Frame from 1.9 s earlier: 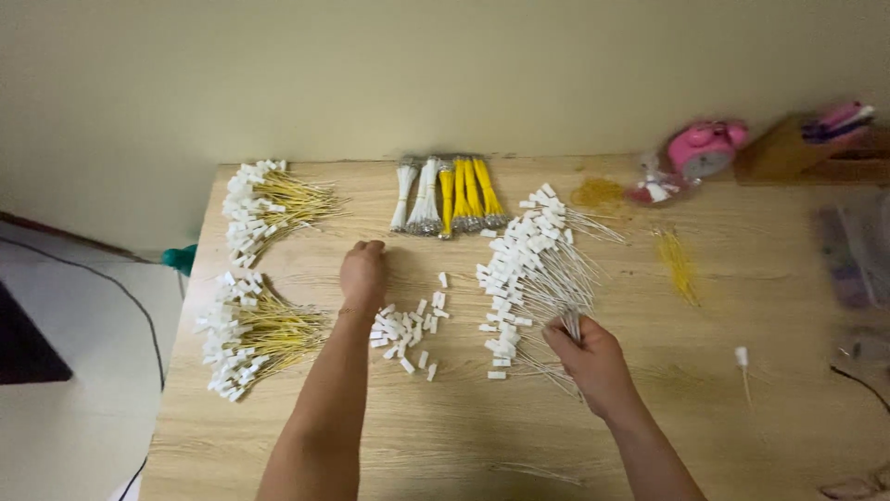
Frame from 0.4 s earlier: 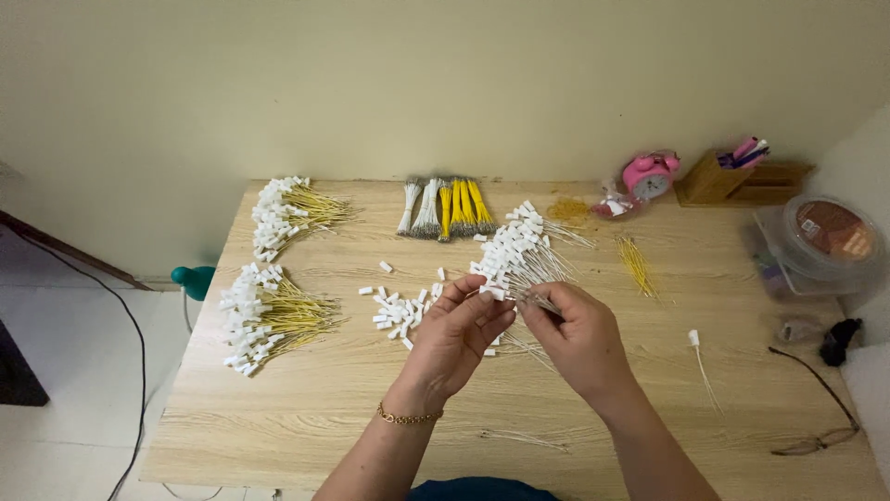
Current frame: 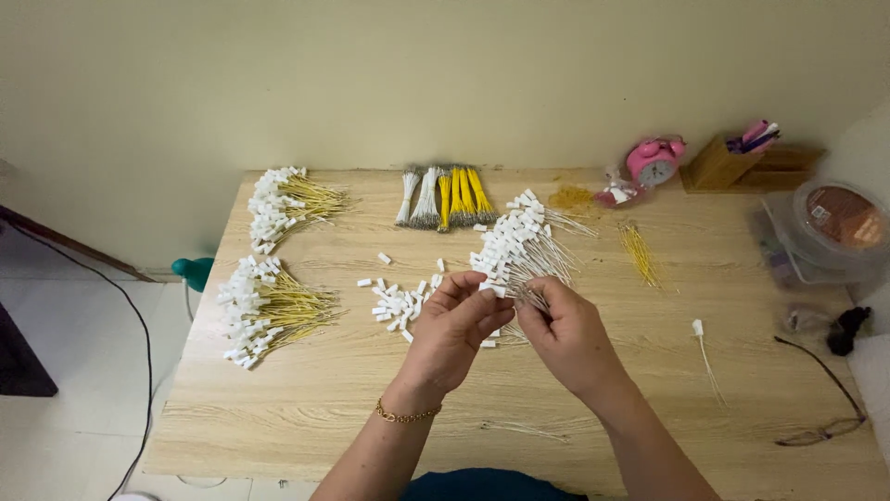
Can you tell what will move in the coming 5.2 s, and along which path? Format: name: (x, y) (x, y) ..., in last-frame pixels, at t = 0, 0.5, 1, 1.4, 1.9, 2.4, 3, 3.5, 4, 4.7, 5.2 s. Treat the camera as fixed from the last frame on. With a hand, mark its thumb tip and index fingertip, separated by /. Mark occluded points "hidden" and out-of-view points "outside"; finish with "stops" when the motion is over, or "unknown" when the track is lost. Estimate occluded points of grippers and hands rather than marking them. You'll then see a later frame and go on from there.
bunch of white wires: (534, 296) (526, 307) (517, 320) (537, 279) (538, 288) (537, 296) (536, 300) (534, 302) (527, 300) (532, 295) (559, 293)
small white plastic connector: (441, 264) (441, 264) hidden hidden hidden hidden (488, 290) (497, 298) (500, 298) (498, 287) hidden
left hand: (489, 293)/(482, 278) (498, 304)/(491, 293) (439, 277)/(423, 268) (448, 269)/(445, 263) (501, 283)/(503, 274) (498, 290)/(503, 294) (476, 279)/(483, 273) (481, 283)/(486, 296) (488, 287)/(487, 293) (501, 298)/(489, 298) (387, 269)/(388, 255)
right hand: (521, 309)/(518, 300) (519, 315)/(517, 313) (516, 328)/(510, 320) (529, 280)/(527, 273) (521, 298)/(521, 295) (515, 306)/(513, 296) (516, 310)/(516, 312) (512, 314)/(518, 313) (514, 312)/(516, 308) (533, 303)/(527, 301) (551, 293)/(550, 306)

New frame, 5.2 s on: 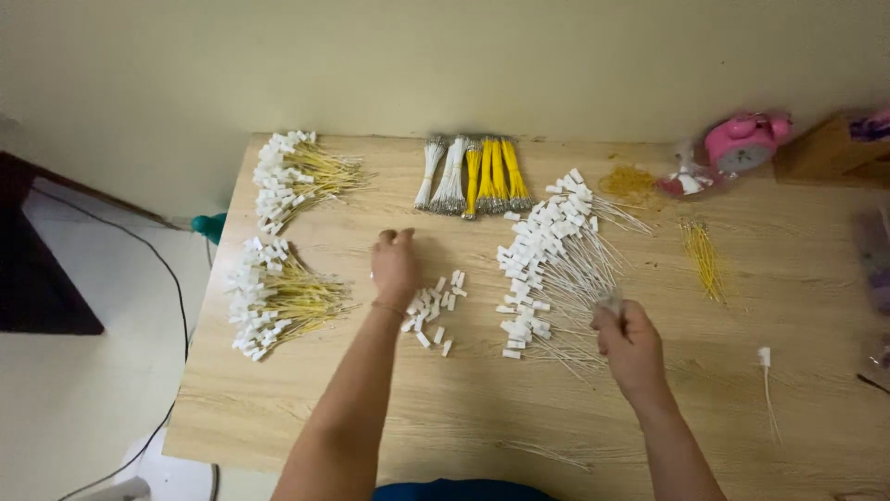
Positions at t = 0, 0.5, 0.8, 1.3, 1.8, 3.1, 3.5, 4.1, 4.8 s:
bunch of white wires: (610, 308) (597, 301) (593, 327) (594, 356) (606, 365) (584, 349) (566, 327) (570, 319) (589, 339)
small white plastic connector: hidden hidden hidden hidden (537, 355) (544, 342) (541, 326) hidden hidden
left hand: (409, 248)/(411, 232) (451, 255)/(458, 234) (541, 317)/(548, 305) (538, 340)/(546, 338) (514, 324)/(540, 329) (520, 316)/(540, 322) (530, 313)/(534, 315) (448, 282)/(441, 282) (549, 329)/(552, 325)
right hand: (601, 307)/(598, 321) (572, 314)/(575, 305) (566, 336)/(569, 326) (568, 364)/(564, 350) (578, 370)/(572, 367) (568, 363)/(564, 351) (553, 341)/(560, 335) (563, 325)/(563, 337) (568, 347)/(567, 345)

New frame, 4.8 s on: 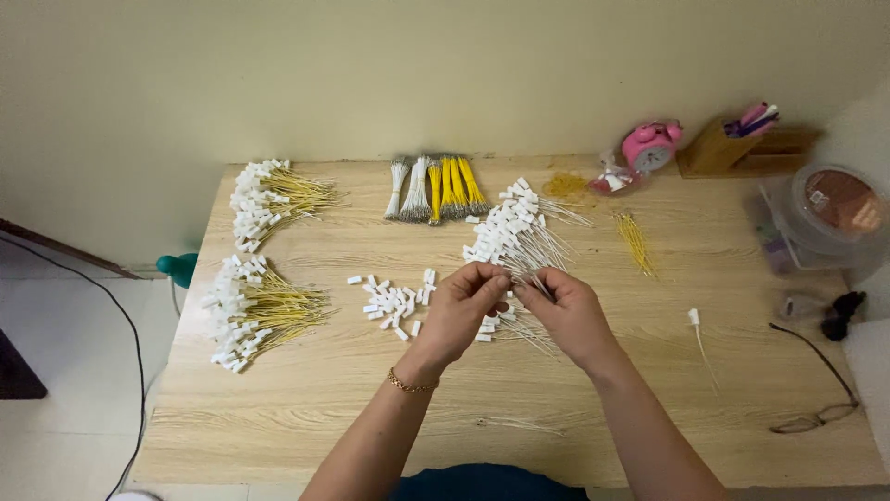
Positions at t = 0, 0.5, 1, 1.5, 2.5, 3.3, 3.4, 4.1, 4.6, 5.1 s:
bunch of white wires: (535, 283) (546, 290) (545, 292) (541, 289) (516, 300) (520, 303) (525, 290) (533, 294) (539, 302) (537, 304)
small white plastic connector: hidden (489, 278) (496, 280) (498, 282) (494, 300) hidden hidden hidden hidden hidden
small white plastic connector: (428, 277) (428, 277) (428, 277) (428, 277) (428, 277) hidden hidden hidden (497, 296) (501, 300)
left hand: (504, 280)/(507, 277) (475, 271)/(486, 256) (478, 274)/(487, 260) (482, 278)/(488, 262) (482, 295)/(481, 288) (426, 289)/(419, 283) (425, 292)/(420, 286) (503, 294)/(507, 280) (493, 301)/(494, 284) (495, 308)/(505, 287)
right hand: (520, 291)/(519, 291) (526, 298)/(522, 296) (524, 298)/(520, 302) (521, 297)/(520, 300) (507, 305)/(510, 311) (517, 305)/(517, 316) (520, 296)/(512, 294) (518, 305)/(516, 301) (525, 316)/(521, 310) (523, 312)/(514, 303)

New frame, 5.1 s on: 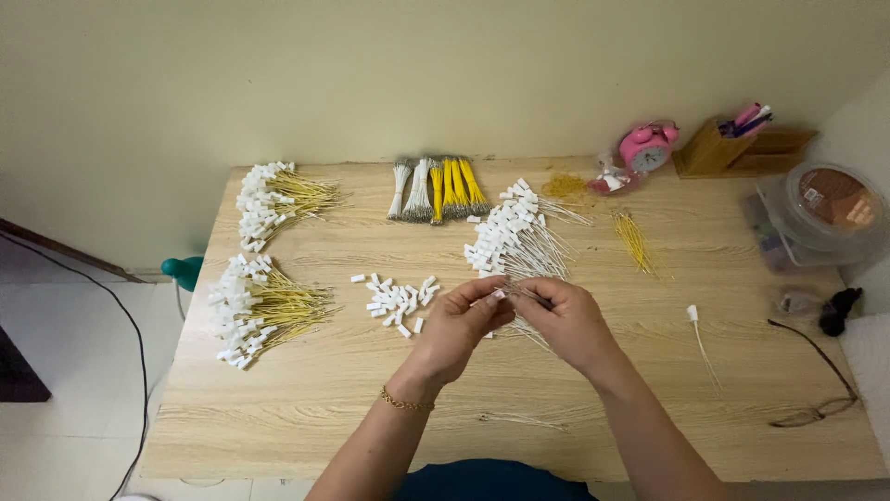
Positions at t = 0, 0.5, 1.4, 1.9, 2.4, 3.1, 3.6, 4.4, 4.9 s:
bunch of white wires: (533, 296) (531, 291) (519, 295) (513, 296) (520, 296) (509, 304) (527, 282) (527, 297) (539, 298)
small white plastic connector: (428, 283) (428, 283) (428, 283) (428, 283) (428, 283) hidden hidden (495, 296) (499, 292)
left hand: (493, 301)/(502, 281) (479, 287)/(482, 273) (485, 289)/(478, 277) (492, 294)/(489, 280) (500, 295)/(495, 288) (430, 294)/(419, 291) (427, 294)/(427, 288) (491, 292)/(494, 289) (490, 296)/(494, 280)

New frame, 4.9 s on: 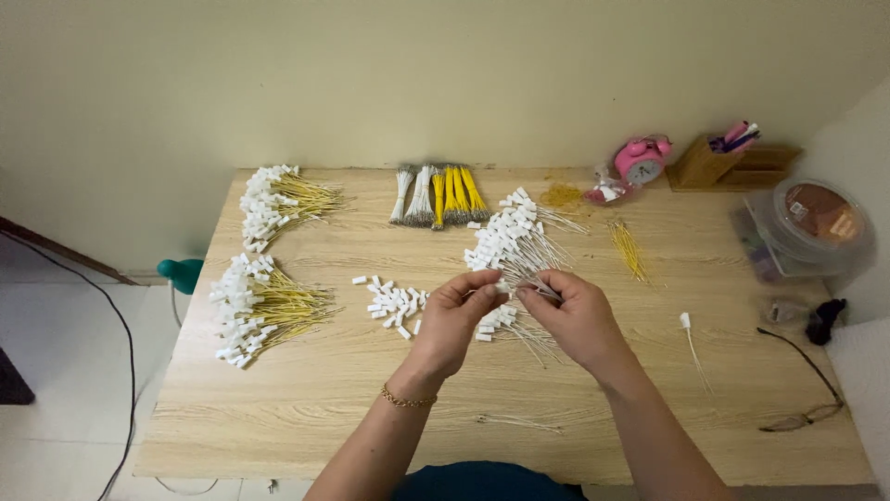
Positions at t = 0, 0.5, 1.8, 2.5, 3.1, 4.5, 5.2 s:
bunch of white wires: (541, 289) (537, 290) (523, 289) (510, 311) (524, 274) (528, 289) (505, 308)
small white plastic connector: (359, 280) (359, 280) (359, 280) hidden hidden (498, 286) hidden
left hand: (494, 289)/(497, 274) (491, 289)/(490, 271) (488, 286)/(490, 278) (367, 300)/(358, 268) (416, 255)/(416, 242) (489, 282)/(489, 268) (487, 305)/(477, 290)
right hand: (525, 297)/(521, 292) (525, 297)/(521, 298) (515, 296)/(516, 294) (508, 317)/(507, 317) (511, 286)/(512, 278) (520, 297)/(517, 291) (502, 314)/(502, 313)

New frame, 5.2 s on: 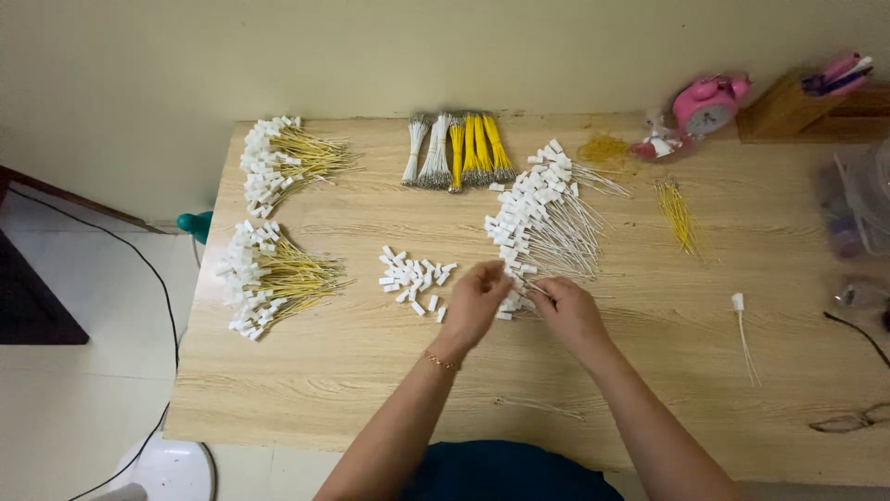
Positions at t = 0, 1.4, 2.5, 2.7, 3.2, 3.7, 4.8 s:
bunch of white wires: (537, 288) (558, 289) (569, 295) (559, 294) (531, 295) (544, 276) (564, 309)
left hand: (517, 285)/(506, 266) (519, 288)/(530, 274) (516, 287)/(524, 278) (516, 285)/(521, 278) (452, 276)/(444, 264) (437, 281)/(432, 271) (502, 297)/(510, 282)
right hand: (533, 296)/(533, 294) (556, 301)/(549, 301) (553, 306)/(546, 300) (545, 300)/(543, 301) (531, 303)/(528, 301) (548, 285)/(542, 278) (543, 320)/(549, 313)

